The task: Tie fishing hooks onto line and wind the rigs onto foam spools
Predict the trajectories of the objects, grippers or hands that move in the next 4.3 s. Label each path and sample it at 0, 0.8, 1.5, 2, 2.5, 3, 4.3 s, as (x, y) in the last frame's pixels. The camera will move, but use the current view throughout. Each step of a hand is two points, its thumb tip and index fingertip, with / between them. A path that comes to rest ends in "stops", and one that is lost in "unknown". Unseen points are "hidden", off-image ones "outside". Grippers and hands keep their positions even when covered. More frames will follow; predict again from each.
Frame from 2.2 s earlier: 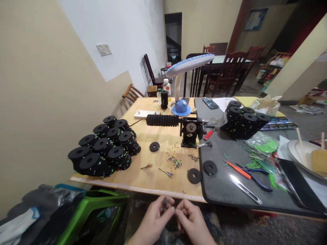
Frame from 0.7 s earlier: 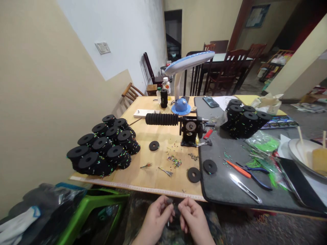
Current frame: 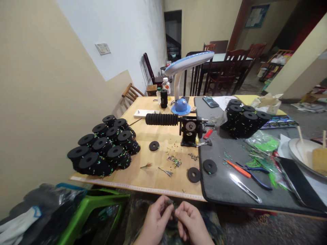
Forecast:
grey line-stopper bunch with white stem: (170, 209) (173, 208) (176, 209) (176, 211) (172, 209) (168, 208) (162, 202)
left hand: (176, 205)/(172, 210) (177, 208)/(176, 215) (178, 211)/(178, 218) (178, 214)/(177, 218) (177, 213)/(176, 216) (177, 207)/(177, 213) (174, 202)/(172, 209)
right hand: (174, 207)/(177, 217) (177, 203)/(178, 210) (181, 200)/(182, 208) (184, 197)/(183, 204) (182, 200)/(182, 206) (179, 203)/(179, 208) (177, 209)/(180, 217)

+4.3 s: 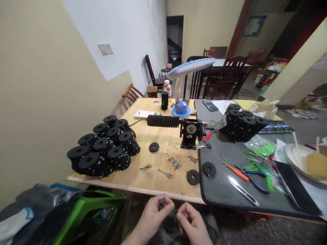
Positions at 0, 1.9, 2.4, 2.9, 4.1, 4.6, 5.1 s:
grey line-stopper bunch with white stem: (162, 203) hidden hidden hidden (157, 176) stops
left hand: (174, 204)/(172, 211) (157, 181)/(164, 174) (185, 161)/(189, 160) unknown
right hand: (177, 212)/(179, 219) (188, 195)/(188, 201) unknown

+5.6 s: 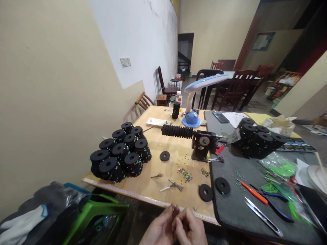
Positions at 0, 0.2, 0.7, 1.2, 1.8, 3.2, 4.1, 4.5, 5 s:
left hand: (174, 207)/(175, 207) (174, 207)/(175, 207) (175, 206)/(176, 207) (175, 206)/(175, 207) (176, 211)/(176, 211) (157, 198)/(153, 209) (174, 207)/(173, 214) (177, 210)/(177, 216) (170, 192)/(174, 189)
right hand: (175, 220)/(175, 228) (175, 220)/(176, 228) (176, 220)/(176, 228) (175, 219)/(175, 227) (178, 212)/(178, 220) (193, 203)/(192, 209) (195, 206)/(191, 199) (174, 221)/(177, 222) (189, 208)/(189, 218)

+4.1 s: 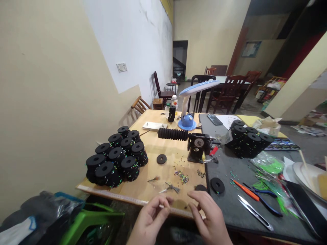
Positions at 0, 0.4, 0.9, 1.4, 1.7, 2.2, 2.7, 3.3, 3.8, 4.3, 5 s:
grey line-stopper bunch with white stem: (167, 190) (167, 190) (168, 189) (168, 192) (172, 211) (171, 218) (175, 225) (177, 227) (174, 231) (172, 228) (174, 231)
grey line-stopper bunch with thin stem: (174, 188) (174, 188) (174, 188) (176, 193) (179, 196) stops
left hand: (171, 206)/(169, 214) (174, 210)/(173, 216) (167, 194)/(171, 191) (168, 194)/(171, 193) (175, 206)/(173, 206) (174, 212)/(171, 216) (179, 223)/(173, 228) (180, 226)/(176, 228) (181, 226)/(175, 232) (177, 228)/(174, 232) (175, 229)/(174, 234)
right hand: (191, 205)/(187, 199) (171, 221)/(174, 222) (185, 208)/(186, 219) (188, 209)/(187, 218) (185, 209)/(183, 218) (184, 211)/(183, 222) (179, 218)/(180, 227) (181, 219)/(181, 227) (180, 228)/(181, 240) (177, 230)/(180, 241) (177, 230)/(179, 242)

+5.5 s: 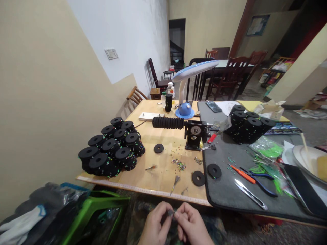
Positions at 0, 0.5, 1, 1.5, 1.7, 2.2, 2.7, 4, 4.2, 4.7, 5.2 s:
grey line-stopper bunch with white stem: (171, 214) (173, 214) (172, 215) (172, 216) (172, 217) (167, 212) (162, 201) (165, 211) (166, 208) (172, 214) (173, 213)
left hand: (171, 213)/(172, 218) (175, 213)/(174, 222) (179, 217)/(174, 218) (180, 220)/(177, 221) (179, 222)/(177, 221) (179, 211)/(177, 214) (168, 199)/(169, 202) (175, 208)/(175, 216) (175, 210)/(173, 209) (179, 209)/(172, 210) (182, 211)/(172, 215)
right hand: (175, 210)/(177, 218) (176, 208)/(178, 214) (181, 203)/(181, 210) (182, 204)/(182, 211) (183, 204)/(182, 211) (179, 206)/(180, 212) (181, 215)/(185, 220) (172, 210)/(175, 212) (173, 210)/(180, 216) (180, 203)/(182, 212) (176, 206)/(179, 213)

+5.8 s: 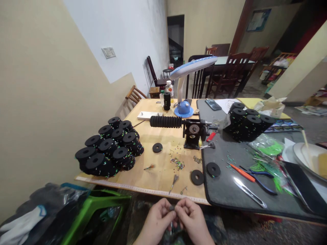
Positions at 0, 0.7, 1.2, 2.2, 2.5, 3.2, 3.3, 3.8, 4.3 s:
right hand: (175, 204)/(177, 212) (174, 204)/(177, 212) (175, 203)/(179, 211) (174, 206)/(180, 216) (174, 207)/(180, 217) (177, 204)/(179, 214) (178, 204)/(178, 212) (177, 204)/(178, 211) (182, 199)/(181, 207)

